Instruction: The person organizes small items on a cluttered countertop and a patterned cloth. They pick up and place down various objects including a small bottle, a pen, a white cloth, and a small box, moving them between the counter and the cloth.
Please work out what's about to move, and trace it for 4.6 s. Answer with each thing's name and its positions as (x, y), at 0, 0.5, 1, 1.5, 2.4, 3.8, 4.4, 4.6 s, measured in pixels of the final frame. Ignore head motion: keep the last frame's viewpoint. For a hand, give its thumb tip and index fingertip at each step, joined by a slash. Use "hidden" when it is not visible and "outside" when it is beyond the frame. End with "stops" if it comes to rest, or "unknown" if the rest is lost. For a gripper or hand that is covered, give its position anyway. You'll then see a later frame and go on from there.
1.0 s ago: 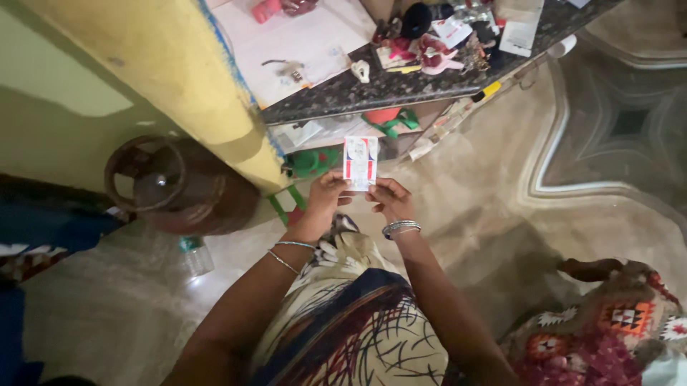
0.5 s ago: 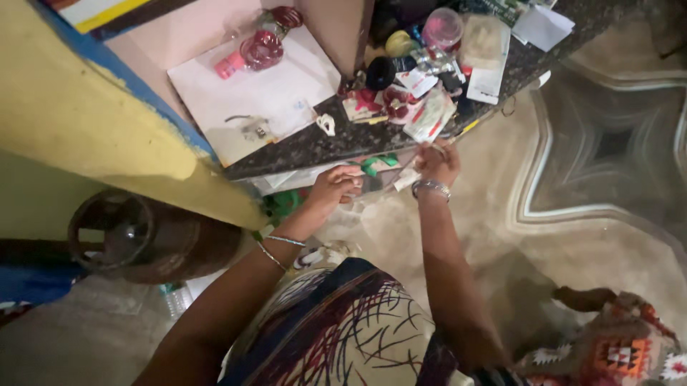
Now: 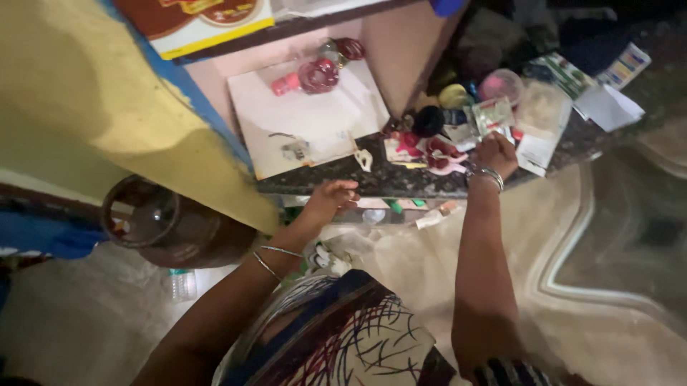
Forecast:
small pink bottle: (286, 85) (286, 85) (282, 83) (281, 109) (360, 228) (576, 133) (553, 134) (553, 134)
left hand: (348, 193)/(353, 186) (324, 180)/(328, 171) (286, 176)/(288, 165) (276, 189)/(277, 177) (341, 229)/(348, 225) (334, 203)/(341, 196) (303, 214)/(312, 207) (279, 217)/(289, 209)
right hand: (489, 138)/(491, 134) (357, 145)/(358, 138) (294, 100)/(285, 75) (282, 109)/(280, 100) (349, 240)/(362, 219) (565, 125)/(572, 124) (448, 230)/(447, 222) (347, 239)/(350, 231)

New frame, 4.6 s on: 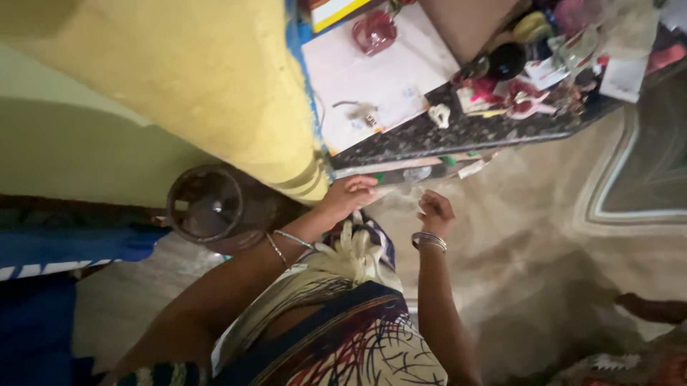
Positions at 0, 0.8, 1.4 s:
bundle of red bangles: (374, 32) (373, 29) (387, 37)
left hand: (373, 193)/(376, 182) (388, 41)/(346, 34) (391, 42)/(361, 39)
right hand: (431, 203)/(433, 194) (418, 178)/(422, 164) (425, 202)/(428, 191)

